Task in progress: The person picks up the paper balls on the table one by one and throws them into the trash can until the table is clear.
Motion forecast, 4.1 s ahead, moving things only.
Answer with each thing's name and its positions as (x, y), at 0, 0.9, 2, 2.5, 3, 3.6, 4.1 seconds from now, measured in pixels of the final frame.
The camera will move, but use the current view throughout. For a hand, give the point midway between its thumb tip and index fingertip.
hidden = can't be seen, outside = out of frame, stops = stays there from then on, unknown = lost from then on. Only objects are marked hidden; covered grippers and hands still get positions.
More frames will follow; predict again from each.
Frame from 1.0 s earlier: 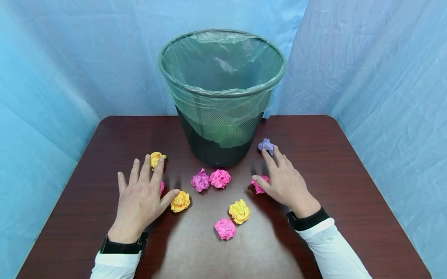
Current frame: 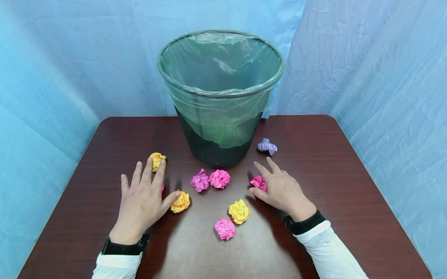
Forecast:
pink crumpled paper ball: (260, 184) (260, 184) (263, 178) (266, 173) (274, 157) (296, 117) (299, 90)
right hand: (253, 176) (255, 184) (260, 179) (264, 173) (273, 157) (292, 115) (294, 88)

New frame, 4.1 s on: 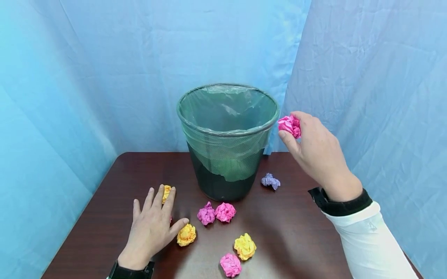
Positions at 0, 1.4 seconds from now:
pink crumpled paper ball: (290, 127) (257, 105)
right hand: (286, 126) (254, 104)

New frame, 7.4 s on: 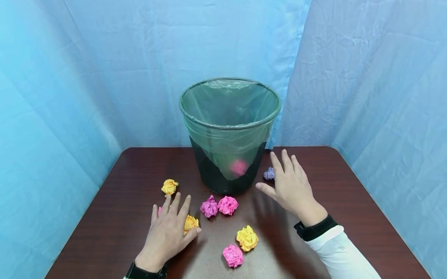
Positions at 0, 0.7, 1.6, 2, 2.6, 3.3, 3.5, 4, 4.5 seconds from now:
orange-yellow crumpled paper ball: (190, 225) (190, 225) (190, 225) (192, 227) (192, 226) (192, 226) (191, 224) (188, 215) (182, 200)
left hand: (197, 212) (201, 221) (201, 223) (200, 224) (199, 223) (196, 227) (195, 225) (194, 215) (189, 198)
right hand: (266, 168) (259, 182) (257, 185) (256, 188) (255, 189) (255, 190) (255, 189) (256, 184) (259, 179)

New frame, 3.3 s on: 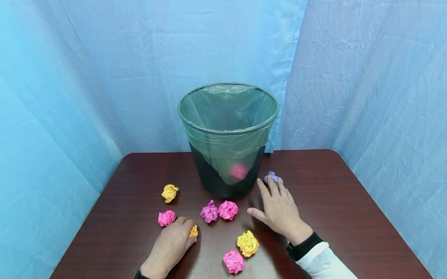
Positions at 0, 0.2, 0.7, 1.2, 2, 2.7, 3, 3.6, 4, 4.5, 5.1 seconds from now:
orange-yellow crumpled paper ball: (192, 231) (191, 229) (188, 220) (181, 205) (173, 184) (168, 155) (171, 143) (185, 119) (198, 111) (207, 109) (211, 113)
left hand: (197, 232) (195, 230) (194, 219) (188, 203) (179, 181) (176, 154) (179, 141) (193, 117) (206, 108) (215, 107) (218, 110)
right hand: (255, 194) (255, 192) (256, 188) (259, 183) (260, 177) (262, 170) (262, 168) (264, 166) stops

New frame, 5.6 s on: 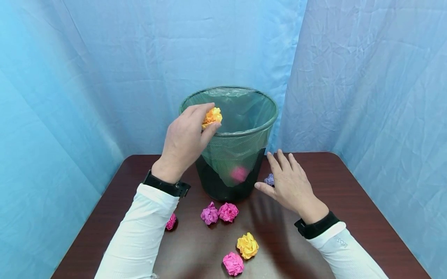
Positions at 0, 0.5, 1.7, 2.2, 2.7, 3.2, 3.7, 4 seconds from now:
orange-yellow crumpled paper ball: (212, 118) (213, 119) (214, 121) (226, 177) stops

